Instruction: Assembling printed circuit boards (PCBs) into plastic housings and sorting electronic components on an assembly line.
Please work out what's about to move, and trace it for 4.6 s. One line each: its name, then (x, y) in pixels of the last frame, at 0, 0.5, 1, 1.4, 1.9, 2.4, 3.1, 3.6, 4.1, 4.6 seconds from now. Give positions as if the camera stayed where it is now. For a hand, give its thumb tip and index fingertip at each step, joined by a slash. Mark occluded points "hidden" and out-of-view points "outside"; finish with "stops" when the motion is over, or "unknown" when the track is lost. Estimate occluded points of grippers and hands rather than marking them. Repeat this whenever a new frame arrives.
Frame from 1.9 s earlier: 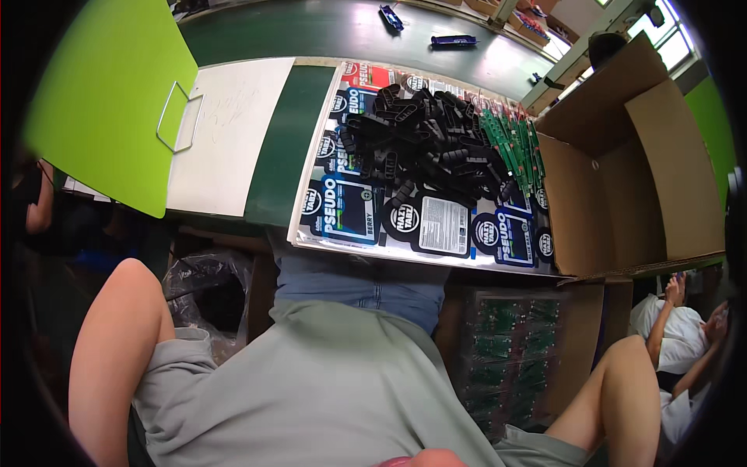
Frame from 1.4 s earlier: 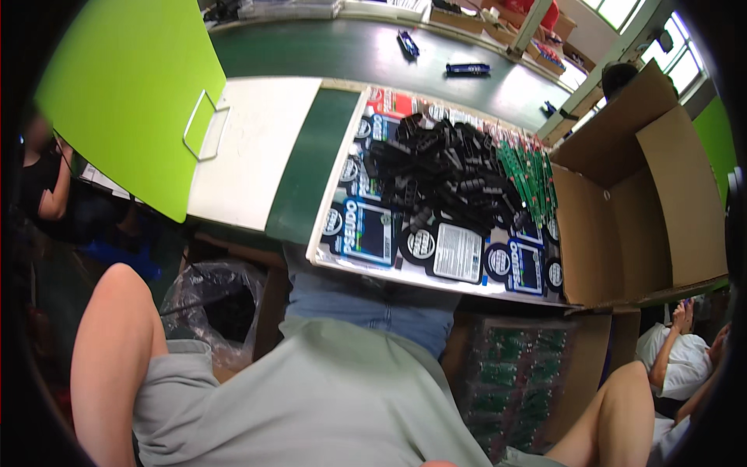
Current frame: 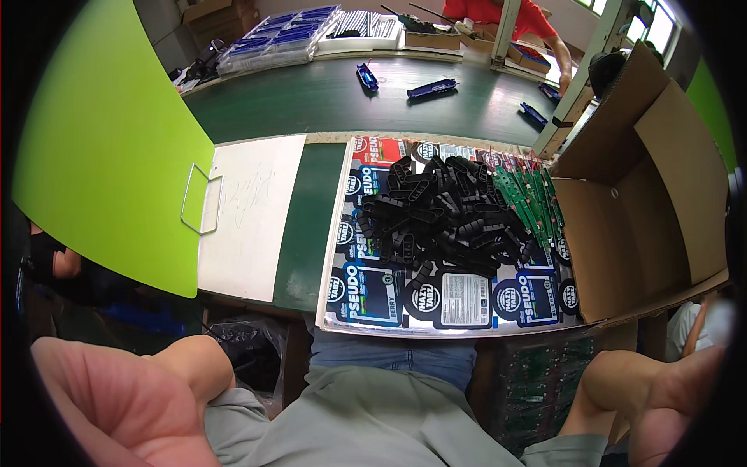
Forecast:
blue plastic housing: (432, 89) (432, 89) (432, 89) (432, 89) (408, 77) (403, 85) (470, 139) (453, 162) (389, 166) (370, 170)
black plastic button insert: hidden hidden hidden hidden (453, 165) (456, 169) (468, 147) (443, 173) (380, 179) (373, 178)
green circuit board with wires: hidden hidden hidden hidden hidden hidden hidden hidden (505, 193) (513, 154)

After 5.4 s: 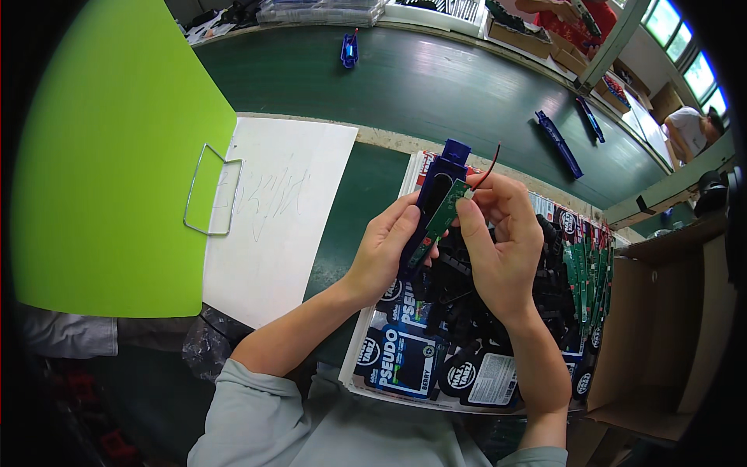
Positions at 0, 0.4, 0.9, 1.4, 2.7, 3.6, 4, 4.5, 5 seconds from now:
blue plastic housing: (432, 205) (428, 201) (435, 211) (444, 210) (456, 91) (484, 86) stops
blue plastic housing: (558, 144) (558, 144) (558, 144) (558, 144) (558, 144) (520, 122) (562, 150) (575, 197) (576, 209)
black plastic button insert: hidden hidden hidden hidden (539, 227) (577, 205) (574, 199) (559, 205) (546, 209)
green circuit board with wires: (438, 223) (431, 223) (432, 222) (443, 218) (467, 89) (485, 86) stops
right hand: (462, 206)/(468, 180) (455, 207)/(461, 186) (457, 205)/(462, 185) (451, 206)/(462, 181) (536, 230)/(542, 218) (578, 207)/(573, 193) (584, 202)/(584, 194) (571, 205)/(579, 197) (563, 203)/(590, 187)

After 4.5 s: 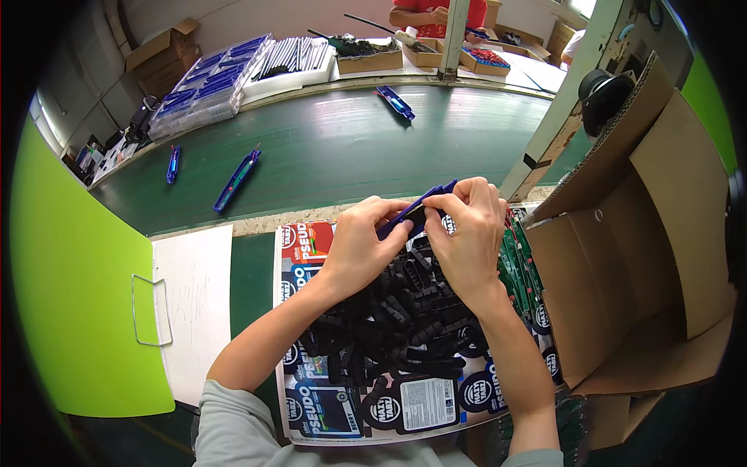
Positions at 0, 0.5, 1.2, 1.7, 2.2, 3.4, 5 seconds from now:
blue plastic housing: (414, 208) (416, 228) (299, 281) (306, 287) (292, 294) (315, 300) (284, 249)
black plastic button insert: (417, 218) (400, 231) (300, 275) (318, 281) (326, 278) hidden hidden
green circuit board with wires: hidden hidden (481, 271) (478, 230) (342, 303) (343, 297) (287, 238)
left hand: (404, 226)/(407, 205) (382, 235)/(382, 223) (294, 286)/(297, 273) (307, 299)/(311, 278) (304, 293)/(321, 271) (327, 314)/(335, 281) (279, 258)/(282, 228)
right hand: (431, 211)/(435, 200) (418, 215)/(442, 184) (464, 250)/(470, 246) (481, 207)/(481, 192) (361, 286)/(364, 257) (347, 295)/(347, 272) (438, 255)/(448, 238)

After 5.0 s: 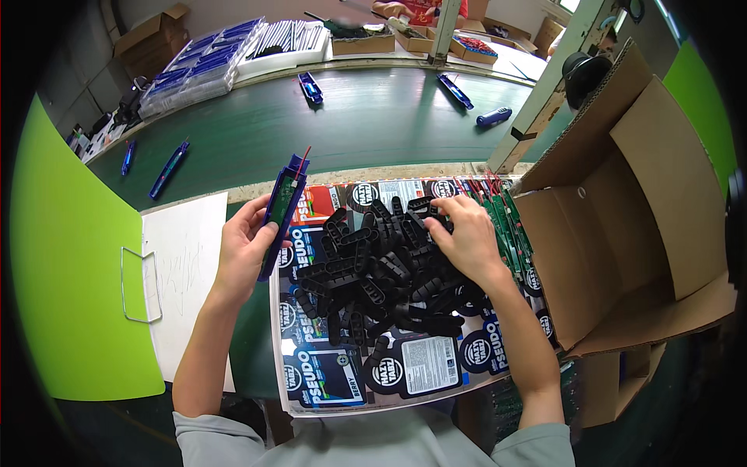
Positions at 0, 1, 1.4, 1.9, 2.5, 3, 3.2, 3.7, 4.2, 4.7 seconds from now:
blue plastic housing: (281, 212) (280, 141) (247, 151) stops
blue plastic housing: (494, 117) (494, 117) (494, 117) (491, 108) (481, 159) (342, 247) (363, 260) (385, 261) (373, 252) (369, 254)
black plastic button insert: (430, 215) (418, 219) (417, 217) (419, 217) (421, 217) (405, 247) (387, 260) (371, 260) (358, 260) (361, 261)
green circuit board with wires: (281, 207) (282, 139) (248, 151) stops
left hand: (276, 222)/(278, 194) (274, 148)/(272, 132) (340, 120)/(343, 102) (454, 120)/(455, 115) (394, 208)/(410, 177) (345, 265)/(351, 254) (365, 283)/(368, 268) (363, 285)/(360, 275) (344, 275)/(346, 273) (347, 277)/(348, 274)
right hand: (430, 221)/(439, 205) (428, 230)/(426, 220) (424, 225)/(423, 218) (416, 231)/(419, 223) (435, 222)/(435, 215) (421, 243)/(427, 234) (405, 259)/(410, 251) (396, 263)/(427, 209) (469, 224)/(474, 220) (463, 238)/(466, 225)

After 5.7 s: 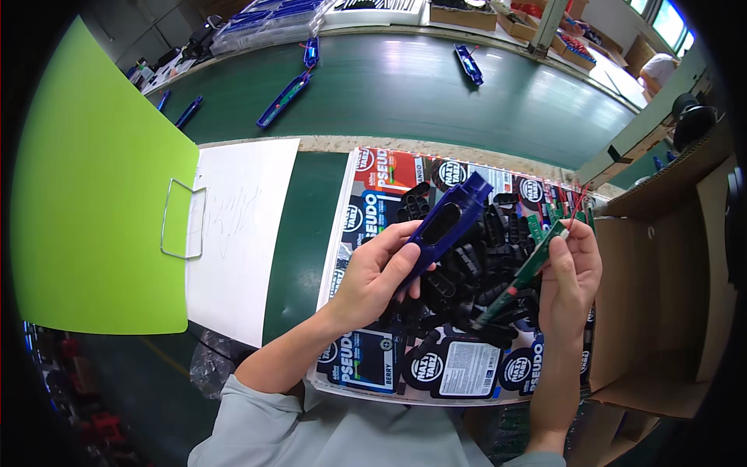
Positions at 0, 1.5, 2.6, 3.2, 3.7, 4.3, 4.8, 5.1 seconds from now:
blue plastic housing: (441, 230) (461, 254) (434, 183) (382, 66) (332, 89) stops
green circuit board with wires: (522, 274) (457, 271) (426, 181) (381, 67) (334, 88) stops
left hand: (414, 249)/(428, 222) (432, 268)/(456, 241) (382, 223)/(391, 186) (361, 90)/(356, 85) (328, 90)/(320, 81) unknown
right hand: (557, 239)/(559, 223) (482, 261)/(494, 240) (452, 266)/(476, 236) (437, 283)/(458, 250) (440, 275)/(458, 245) (444, 258)/(460, 225) (461, 247)/(469, 221) (445, 256)/(460, 228)

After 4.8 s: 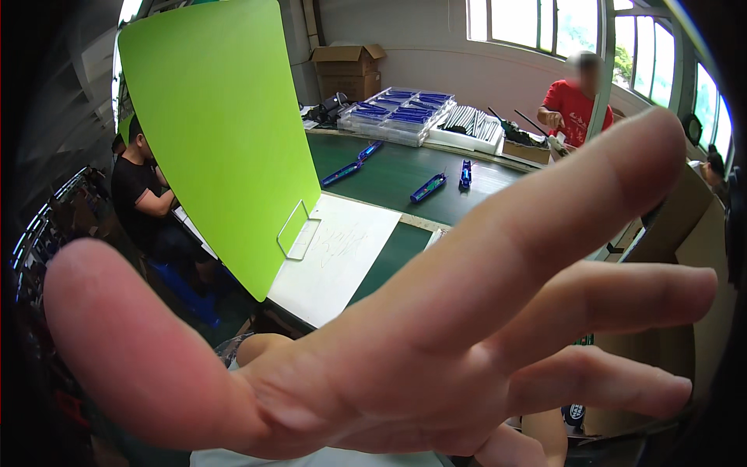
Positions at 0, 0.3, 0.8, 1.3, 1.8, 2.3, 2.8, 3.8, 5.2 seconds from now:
black plastic button insert: hidden hidden hidden hidden hidden hidden hidden (477, 305) (502, 304)
left hand: (296, 160)/(493, 159) (269, 197)/(546, 197) (520, 431)/(527, 417) (463, 299)/(477, 283) (447, 287)/(452, 273) (445, 286)/(449, 272) (428, 268)/(435, 257) (443, 287)/(445, 274) (443, 313)/(455, 284)
right hand: (486, 307)/(494, 291) (474, 305)/(487, 290) (473, 307)/(485, 294) (478, 312)/(485, 300) (473, 314)/(483, 301) (471, 314)/(483, 302) (466, 303)/(475, 303) (481, 316)/(483, 304) (511, 302)/(510, 292)

